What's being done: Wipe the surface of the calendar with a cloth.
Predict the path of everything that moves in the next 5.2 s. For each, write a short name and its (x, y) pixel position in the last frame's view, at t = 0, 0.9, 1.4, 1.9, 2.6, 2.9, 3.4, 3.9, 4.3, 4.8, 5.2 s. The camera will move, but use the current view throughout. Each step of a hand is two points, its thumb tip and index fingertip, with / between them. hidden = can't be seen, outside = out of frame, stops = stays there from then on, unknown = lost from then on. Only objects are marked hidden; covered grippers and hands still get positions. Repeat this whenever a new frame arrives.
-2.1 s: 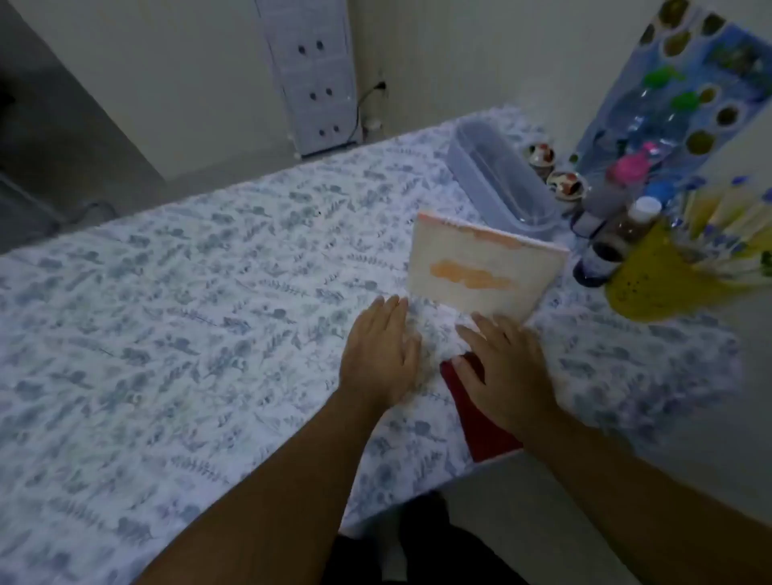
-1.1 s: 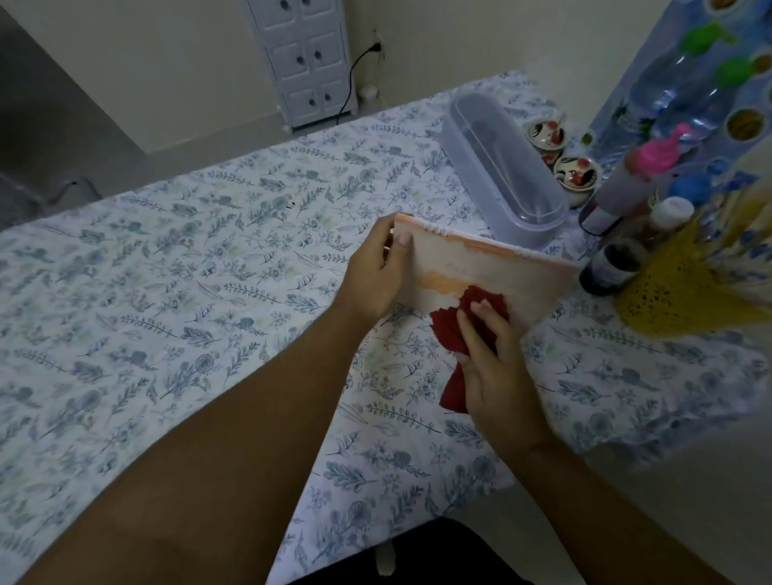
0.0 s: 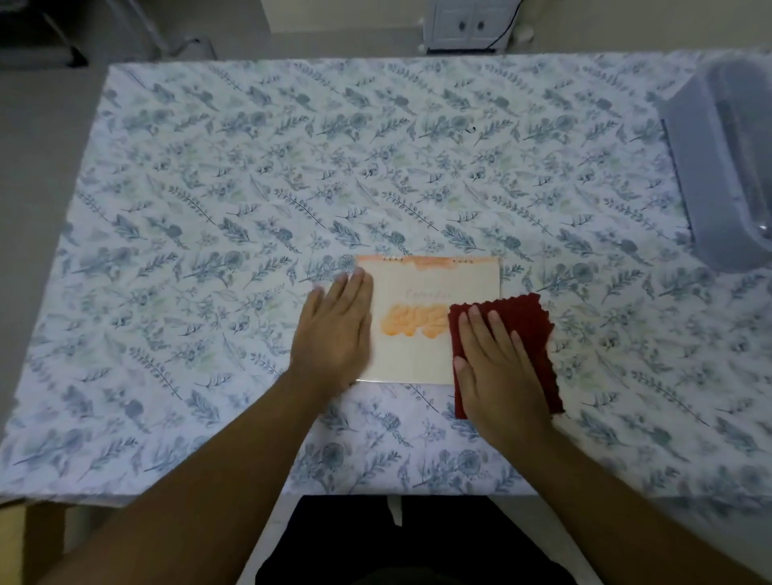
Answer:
dark red cloth: (505, 356) (483, 335) (465, 381) (450, 324) (433, 361) (429, 373) (434, 332) (418, 365) (410, 359) (405, 317) (400, 313)
left hand: (364, 311)/(362, 273) (360, 315)/(361, 276) (361, 315)/(361, 275) (361, 314)/(362, 275) (360, 314)/(360, 276) (361, 314)/(361, 275) (355, 305)/(360, 273) (353, 311)/(354, 271) (355, 311)/(356, 273) (346, 306)/(354, 270) (346, 305)/(354, 269)
right hand: (461, 353)/(467, 310) (445, 332)/(456, 294) (424, 373)/(432, 328) (413, 325)/(422, 285) (399, 348)/(403, 307) (396, 380)/(400, 337) (396, 330)/(410, 291) (386, 367)/(390, 326) (379, 364)/(383, 324) (375, 317)/(382, 280) (371, 314)/(378, 277)

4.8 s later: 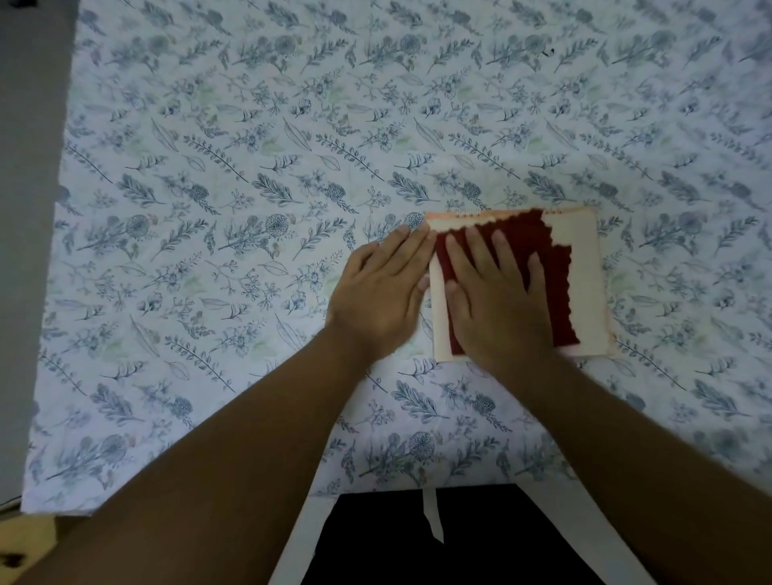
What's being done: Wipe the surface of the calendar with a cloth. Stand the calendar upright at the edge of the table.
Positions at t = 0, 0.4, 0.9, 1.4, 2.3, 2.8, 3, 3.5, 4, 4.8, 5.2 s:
cream and orange desk calendar: (516, 283) (517, 284) (517, 284) (516, 283) (511, 283) (507, 282) (506, 284) (515, 285) (513, 284) (497, 283) (497, 283)
dark red cloth: (507, 283) (502, 281) (498, 329) (504, 358) (551, 343) (573, 291) (566, 320) (500, 335) (525, 326) (733, 372) (768, 394)
left hand: (420, 274)/(424, 231) (420, 272)/(425, 229) (417, 270)/(425, 227) (416, 271)/(426, 229) (440, 274)/(427, 228) (438, 274)/(426, 227) (438, 274)/(426, 227) (419, 275)/(429, 230) (432, 276)/(428, 229) (658, 343)/(651, 286) (659, 356)/(651, 295)
right hand: (457, 286)/(459, 242) (451, 282)/(454, 238) (449, 326)/(456, 277) (456, 347)/(458, 299) (508, 342)/(510, 294) (528, 275)/(537, 231) (517, 325)/(528, 276) (444, 346)/(446, 296) (474, 324)/(486, 274) (721, 361)/(741, 322) (690, 368)/(716, 315)

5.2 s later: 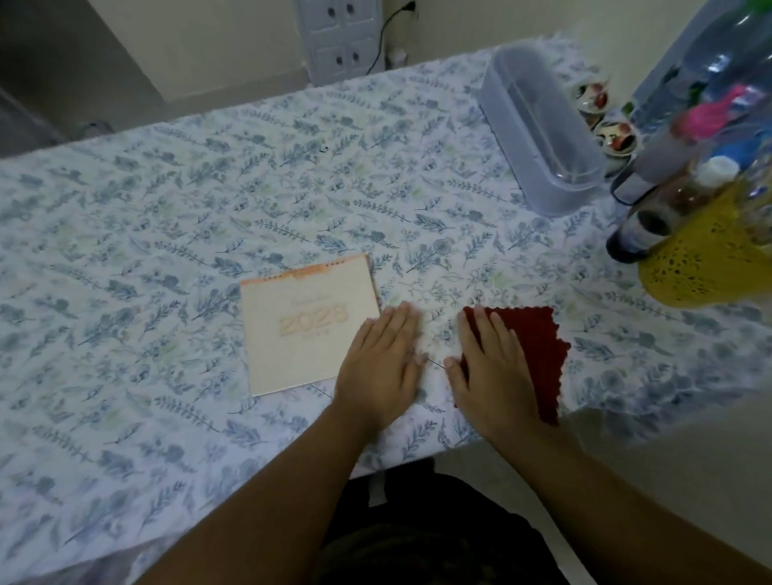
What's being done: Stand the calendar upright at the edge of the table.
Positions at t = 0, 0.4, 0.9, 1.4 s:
cream and orange desk calendar: (311, 323) (319, 324) (309, 317) (228, 159)
dark red cloth: (515, 362) (509, 346) (509, 346) hidden
left hand: (409, 352)/(400, 308) (263, 340)/(251, 328) (226, 290)/(226, 277) (94, 103)/(121, 106)
right hand: (444, 355)/(456, 311) (354, 308)/(353, 290) (345, 256)/(338, 255) (264, 61)/(260, 81)

